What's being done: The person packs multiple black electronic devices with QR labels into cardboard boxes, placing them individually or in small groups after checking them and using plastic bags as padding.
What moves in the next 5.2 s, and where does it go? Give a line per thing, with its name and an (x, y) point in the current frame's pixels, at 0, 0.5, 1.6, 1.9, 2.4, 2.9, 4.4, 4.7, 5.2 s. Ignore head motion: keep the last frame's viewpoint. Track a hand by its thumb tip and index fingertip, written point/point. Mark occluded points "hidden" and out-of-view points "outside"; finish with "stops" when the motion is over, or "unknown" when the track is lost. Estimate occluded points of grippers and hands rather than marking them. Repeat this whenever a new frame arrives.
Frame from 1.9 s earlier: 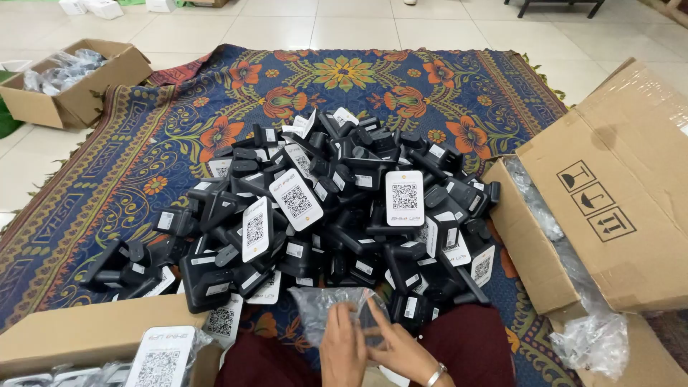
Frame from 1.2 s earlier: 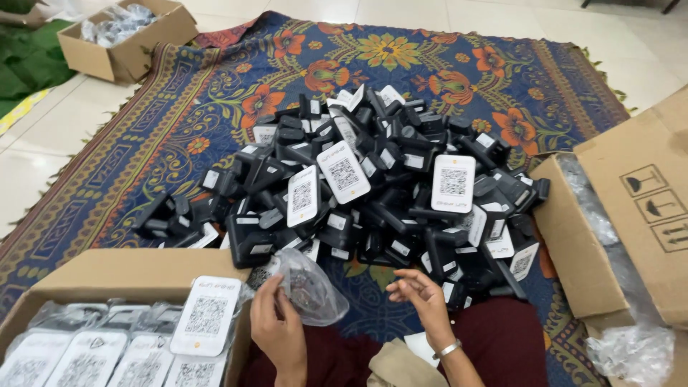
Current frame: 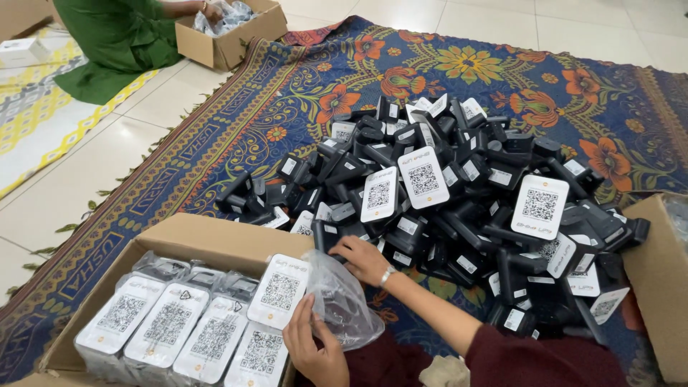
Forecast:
clear plastic bag: (342, 302) (410, 293) (425, 313) (422, 305) (420, 306) (422, 296) (428, 323) (446, 339) (440, 329)
black device with QR label: (330, 239) (444, 345) (447, 345) (465, 320) (431, 343) (519, 323) (429, 333) (453, 353) (443, 349)
left hand: (315, 316)/(310, 297) (393, 303)/(389, 276) (396, 315)/(407, 298) (398, 314)/(408, 291) (399, 313)/(406, 290) (377, 309)/(389, 278) (451, 348)/(468, 326) (434, 339)/(433, 302) (405, 314)/(423, 300)
right hand: (346, 266)/(332, 252) (440, 332)/(452, 321) (451, 356)/(462, 344) (462, 320)/(474, 332) (440, 340)/(463, 346) (555, 332)/(514, 330) (453, 342)/(454, 336) (456, 340)/(446, 328) (472, 340)/(472, 333)

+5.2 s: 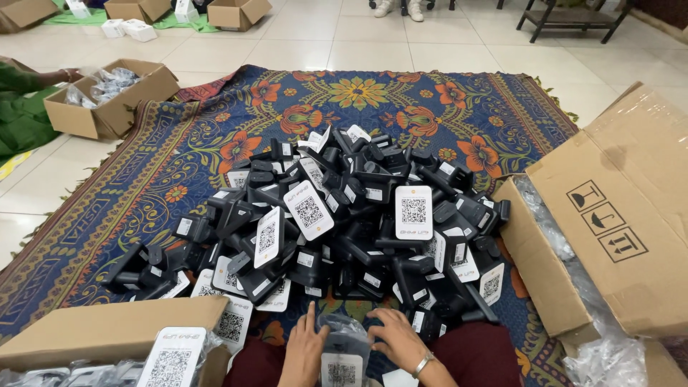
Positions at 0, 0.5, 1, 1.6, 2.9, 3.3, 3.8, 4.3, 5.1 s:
clear plastic bag: (344, 349) (344, 343) (347, 354) (362, 367) (143, 338) (120, 360) (130, 365) (133, 352) (133, 352)
black device with QR label: (342, 369) (342, 369) (346, 374) (364, 373) (141, 339) (119, 361) (130, 365) (133, 352) (133, 352)
clear plastic bag: (605, 359) (605, 359) (605, 359) (605, 359) (605, 359) (605, 359) (605, 359) (605, 359) (663, 361)
left hand: (312, 345)/(328, 325) (303, 322)/(296, 297) (342, 325)/(340, 322) (366, 372)/(359, 343) (116, 375)/(117, 373) outside outside (375, 274)/(369, 258) (590, 348)/(590, 330)
right hand: (371, 351)/(371, 344) (382, 327)/(385, 320) (351, 344)/(352, 332) (353, 342)/(351, 340) (174, 342)/(178, 292) (156, 359)/(150, 314) (204, 361)/(189, 328) (380, 286)/(376, 255) (593, 347)/(628, 345)

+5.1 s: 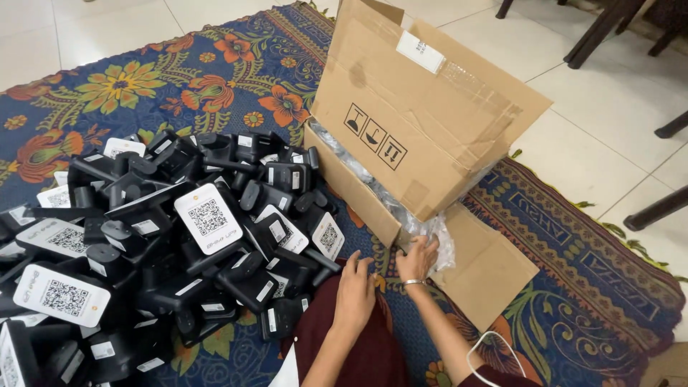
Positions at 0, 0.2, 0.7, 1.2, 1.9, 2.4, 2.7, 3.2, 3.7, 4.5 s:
clear plastic bag: (432, 239) (428, 242) (243, 291) (153, 341) outside outside outside outside outside outside
clear plastic bag: hidden (430, 249) (251, 323) outside outside stops
left hand: (374, 276)/(370, 260) (361, 280)/(357, 267) (235, 316)/(229, 307) outside outside outside outside outside outside outside
right hand: (397, 252)/(413, 237) (398, 268)/(410, 255) (263, 330)/(256, 339) (196, 374)/(200, 369) outside outside outside outside outside outside

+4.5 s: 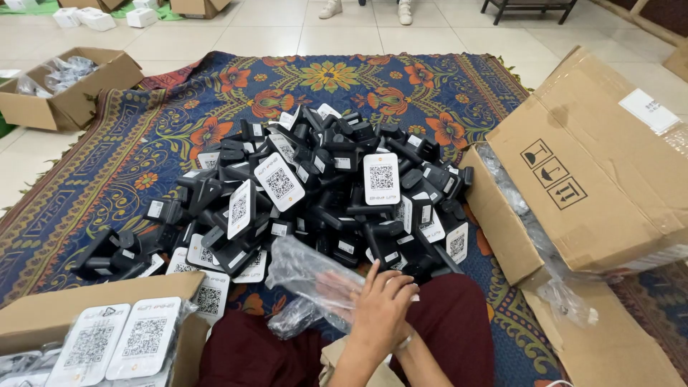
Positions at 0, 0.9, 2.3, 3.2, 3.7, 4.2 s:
clear plastic bag: (314, 277) (364, 312) (325, 268) (333, 281) (341, 284) (329, 281)
black device with QR label: (393, 277) (393, 277) (393, 277) (387, 306) (381, 303) (329, 338)
left hand: (407, 302)/(414, 288) (328, 249)/(320, 249) (375, 284)/(363, 264) (359, 286)/(364, 281) (363, 285)/(369, 280) (309, 279)/(312, 268)
right hand: (364, 284)/(331, 272) (346, 349)/(358, 271) (357, 310)/(377, 250) (393, 309)/(408, 292) (388, 318)/(398, 297) (334, 338)/(344, 315)

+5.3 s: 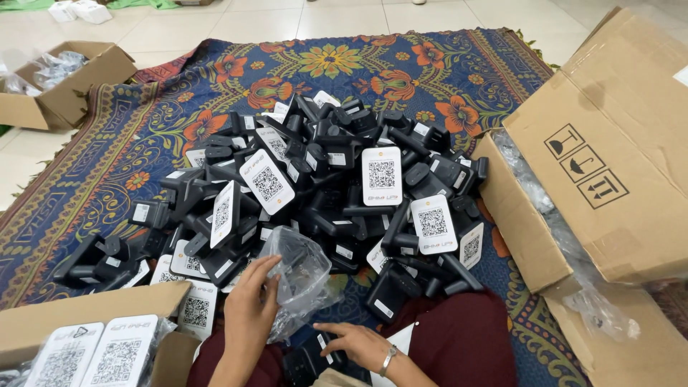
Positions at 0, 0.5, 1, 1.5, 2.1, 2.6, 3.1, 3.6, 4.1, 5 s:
clear plastic bag: (296, 269) (281, 256) (299, 272) (301, 270) (323, 302) (335, 323) (343, 314) (343, 315) (346, 327) (339, 328)
black device with QR label: (312, 357) (379, 287) (361, 285) (328, 284) (321, 311) (342, 342) (342, 342) (346, 339) (346, 342) (340, 327)
left hand: (277, 276)/(278, 255) (278, 270)/(273, 247) (309, 284)/(323, 256) (339, 312)/(359, 271) (343, 323)/(351, 283) (303, 321)/(318, 307) (308, 282)/(306, 280) (328, 305)/(325, 287) (341, 307)/(342, 293) (335, 304)/(328, 295)
right hand: (347, 350)/(325, 355) (408, 278)/(410, 270) (405, 281)/(387, 274) (361, 294)/(359, 280) (343, 307)/(348, 307) (367, 311)/(347, 319) (392, 289)/(390, 284) (361, 320)/(358, 295) (348, 302)/(346, 293) (363, 309)/(362, 300)

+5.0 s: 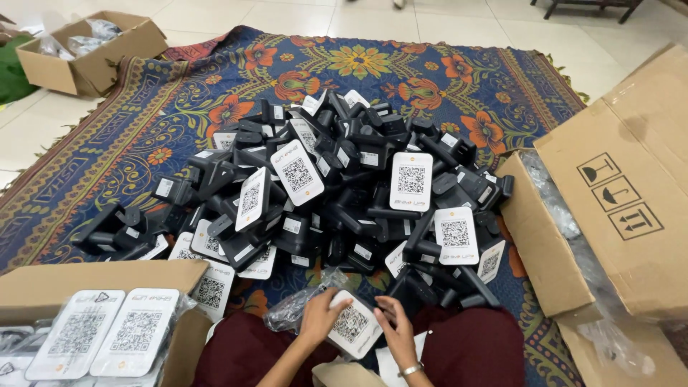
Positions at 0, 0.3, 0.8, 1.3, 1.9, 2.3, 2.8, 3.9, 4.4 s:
clear plastic bag: (354, 325) (295, 282) (38, 307) outside outside outside (20, 339) stops
clear plastic bag: (292, 307) (292, 307) (292, 307) (292, 307) (292, 307) (292, 307) (292, 307) (328, 327) (355, 292)
black device with QR label: (354, 325) (297, 281) (43, 305) outside outside outside (20, 339) stops
left hand: (350, 301)/(343, 292) (264, 269)/(276, 268) (14, 340)/(20, 337) outside (19, 332)/outside (59, 325)/(32, 322) (288, 278)/(282, 266) (388, 326)/(393, 310) (407, 336)/(410, 320)
right hand: (377, 309)/(375, 301) (324, 308)/(340, 268) (82, 322)/(105, 253) (46, 348)/(14, 300) (51, 340)/(35, 316) (177, 356)/(133, 331) (409, 335)/(408, 286) (377, 328)/(373, 318) (383, 310)/(349, 293)

